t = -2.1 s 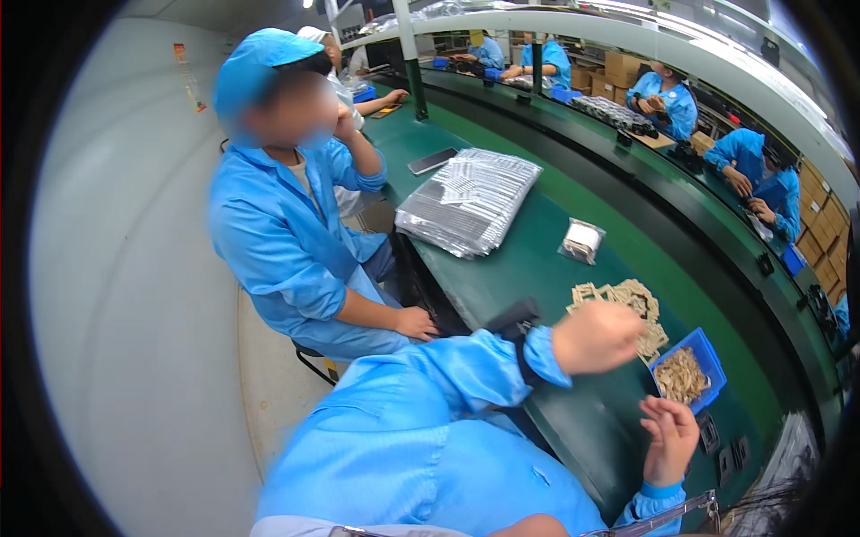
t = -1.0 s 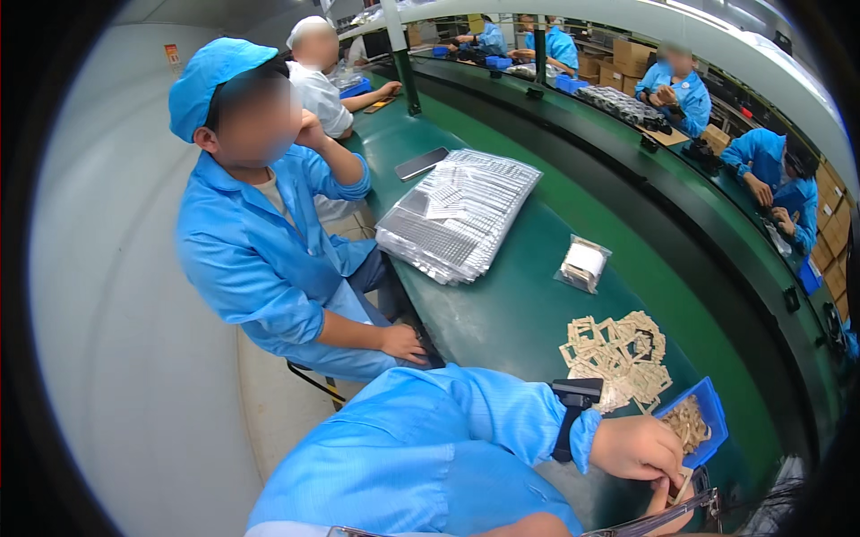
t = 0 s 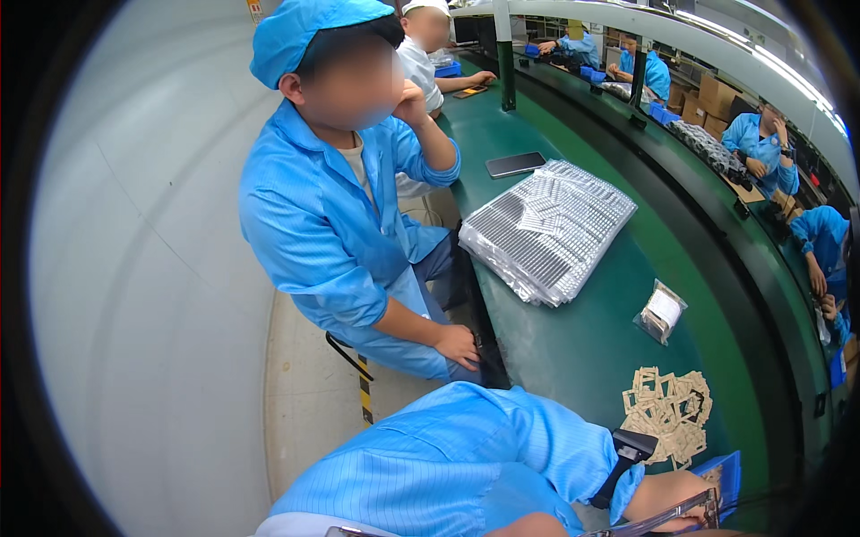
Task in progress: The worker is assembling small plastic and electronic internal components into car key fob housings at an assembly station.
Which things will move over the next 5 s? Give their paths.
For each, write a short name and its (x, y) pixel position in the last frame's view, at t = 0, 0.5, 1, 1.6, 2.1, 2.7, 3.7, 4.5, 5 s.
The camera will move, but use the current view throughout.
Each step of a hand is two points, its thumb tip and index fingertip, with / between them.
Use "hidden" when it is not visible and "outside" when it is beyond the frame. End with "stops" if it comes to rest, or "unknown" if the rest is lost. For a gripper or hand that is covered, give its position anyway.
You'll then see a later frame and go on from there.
adhesive gasket frame with beige backing: hidden hidden (694, 514) (699, 508) (684, 517) (661, 532) hidden (687, 522) (682, 508)
left hand: outside/(686, 535) (685, 529)/(694, 522) (686, 516)/(701, 513) (689, 497)/(704, 487) (685, 501)/(696, 502) (665, 528)/(682, 520) (661, 523)/(666, 513) (667, 517)/(683, 517) (667, 500)/(670, 497)
right hand: outside outside/(700, 536) outside/(694, 536) (677, 533)/(701, 523) (674, 531)/(694, 519) (673, 526)/(670, 520) (666, 526)/(661, 529) (683, 531)/(694, 516) (667, 523)/(683, 516)

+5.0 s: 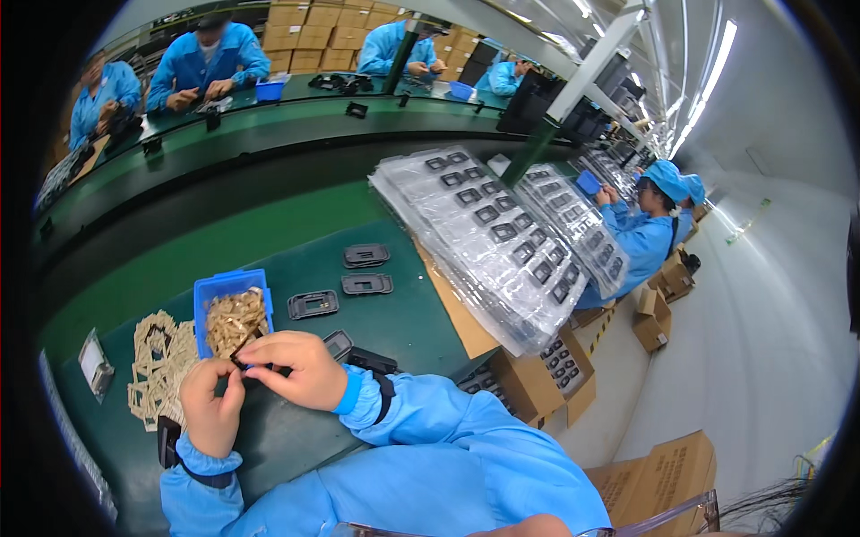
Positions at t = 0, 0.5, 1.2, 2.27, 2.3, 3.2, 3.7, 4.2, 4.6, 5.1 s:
black key fob housing: (337, 344) (337, 344) (337, 344) (337, 344) (337, 344) (340, 409) (340, 410) (356, 399) (348, 398) (348, 397)
adhesive gasket frame with beige backing: (242, 357) (245, 342) (244, 348) (329, 412) (332, 418) hidden hidden hidden hidden hidden
left hand: (234, 377)/(229, 376) (234, 378)/(230, 378) (215, 358)/(210, 358) (304, 425)/(308, 417) (313, 430)/(318, 422) (328, 437)/(311, 397) (335, 434)/(329, 411) (340, 426)/(333, 406) (341, 425)/(337, 413) (342, 425)/(337, 416)
right hand: (256, 374)/(246, 358) (255, 377)/(245, 360) (270, 346)/(264, 339) (345, 424)/(329, 408) (354, 427)/(339, 410) (366, 405)/(358, 390) (359, 416)/(349, 394) (360, 409)/(352, 386) (362, 401)/(352, 380) (362, 400)/(350, 378)

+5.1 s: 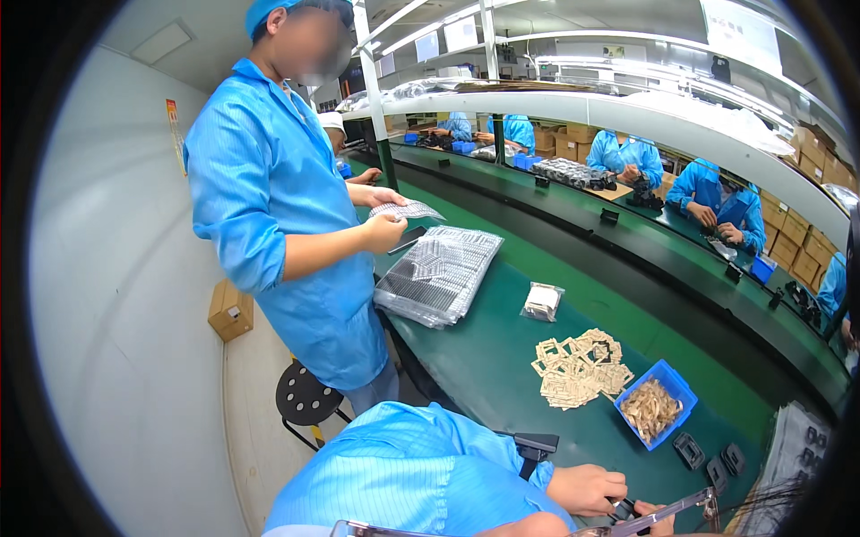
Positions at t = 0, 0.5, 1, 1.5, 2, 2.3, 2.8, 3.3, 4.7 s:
black key fob housing: (625, 511) (622, 507) (614, 507) (614, 507) (615, 508) (613, 508) (679, 463) (668, 425) (656, 419)
left hand: (600, 516)/(606, 510) (589, 531)/(597, 515) (604, 507)/(619, 492) (601, 509)/(622, 489) (599, 514)/(616, 496) (606, 508)/(627, 491) (663, 458)/(686, 442) (664, 412)/(665, 408) (652, 406)/(653, 400)
right hand: (624, 523)/(641, 507) (635, 514)/(646, 505) (625, 518)/(635, 509) (622, 519)/(633, 511) (627, 517)/(631, 516) (627, 520)/(635, 511) (702, 465)/(704, 448) (684, 425)/(683, 420) (641, 448)/(659, 434)

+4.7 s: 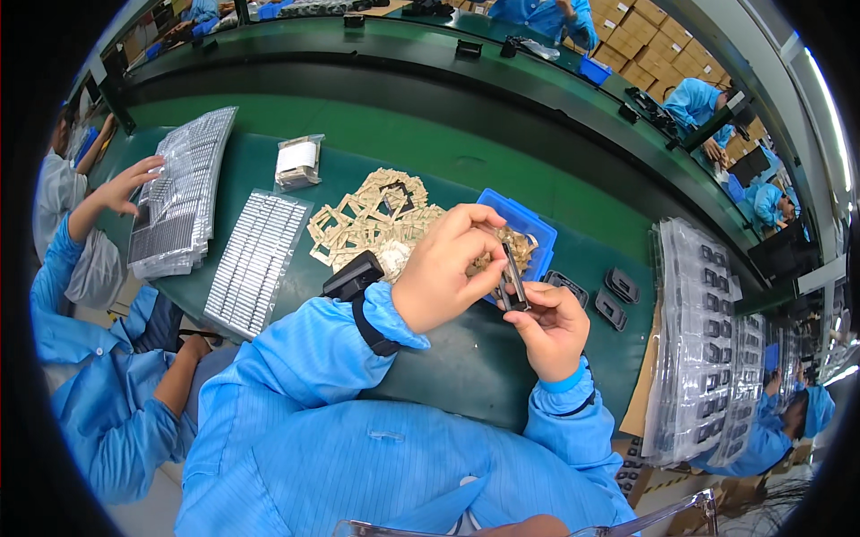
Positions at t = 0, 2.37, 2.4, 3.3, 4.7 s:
black key fob housing: (511, 282) hidden hidden (515, 292) (519, 319)
left hand: (498, 262)/(497, 255) (509, 289)/(522, 282) (514, 290)/(527, 283) (513, 286)/(520, 281) (504, 297)/(522, 285)
right hand: (505, 317)/(522, 294) (521, 287)/(518, 276) (526, 287)/(523, 275) (537, 284)/(523, 280) (558, 322)/(546, 300)

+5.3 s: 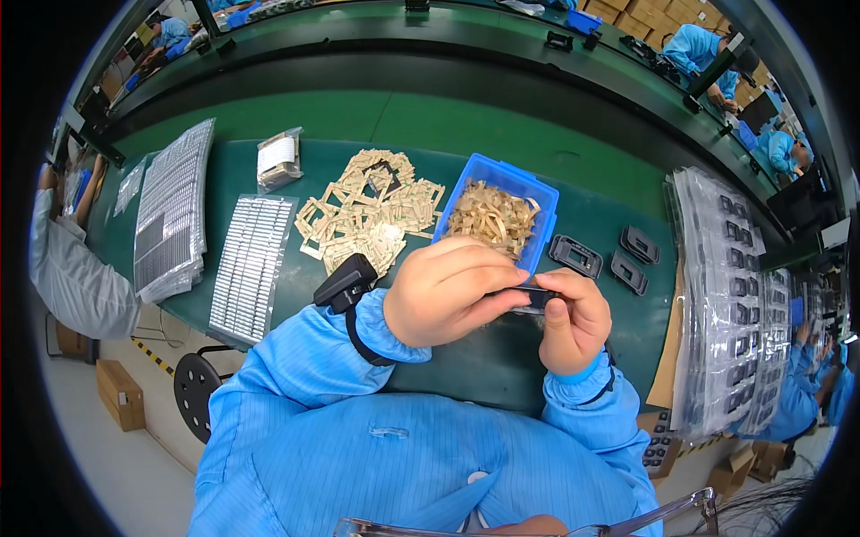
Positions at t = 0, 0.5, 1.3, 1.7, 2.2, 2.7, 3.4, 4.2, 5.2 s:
black key fob housing: (532, 299) (532, 299) (531, 300) (513, 279) (514, 264) (511, 255) (522, 257) (529, 244) (522, 276)
left hand: (520, 305)/(521, 274) (519, 304)/(511, 284) (521, 309)/(508, 286) (499, 267)/(507, 234) (500, 256)/(498, 238) (494, 247)/(492, 238) (503, 282)/(508, 271) (471, 226)/(480, 210) (502, 278)/(515, 259)
right hand: (547, 298)/(541, 276) (542, 298)/(536, 283) (539, 300)/(532, 278) (503, 308)/(541, 256) (536, 269)/(532, 251) (518, 290)/(525, 250) (507, 294)/(524, 270) (553, 264)/(548, 230) (522, 284)/(527, 272)

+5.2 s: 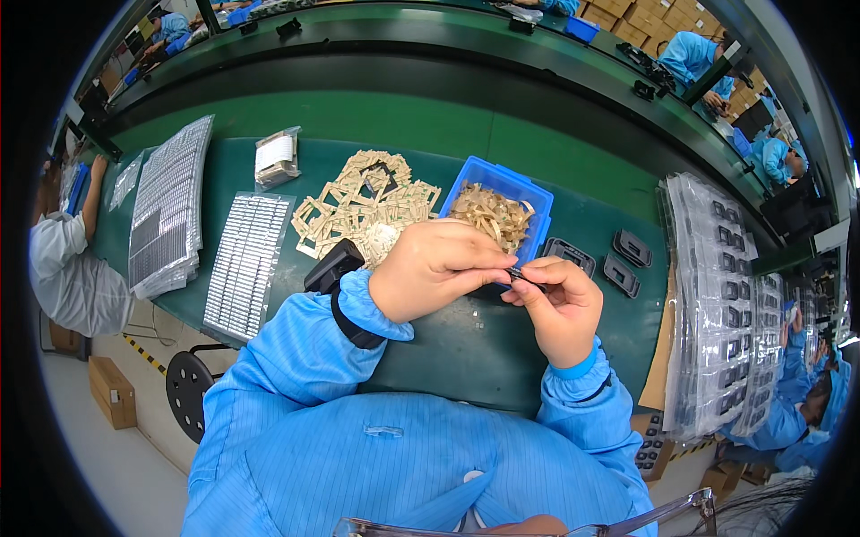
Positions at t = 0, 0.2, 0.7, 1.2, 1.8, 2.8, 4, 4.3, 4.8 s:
black key fob housing: (516, 277) (516, 277) (513, 286) (510, 291) (574, 256) (567, 251) stops
adhesive gasket frame with beige backing: hidden hidden hidden hidden hidden (349, 258) (499, 274) (493, 264) (488, 248)
left hand: (497, 278)/(510, 260) (498, 279)/(510, 262) (506, 282)/(514, 256) (495, 277)/(495, 275) (457, 197)/(467, 185) (340, 266)/(337, 255) (466, 274)/(471, 278) (458, 263)/(462, 266) (466, 261)/(465, 267)
right hand: (516, 285)/(521, 273) (518, 285)/(522, 274) (548, 264)/(529, 260) (529, 284)/(521, 265) (581, 273)/(607, 248) (578, 262)/(588, 256) (502, 264)/(501, 245) (503, 276)/(516, 246) (496, 285)/(496, 267)

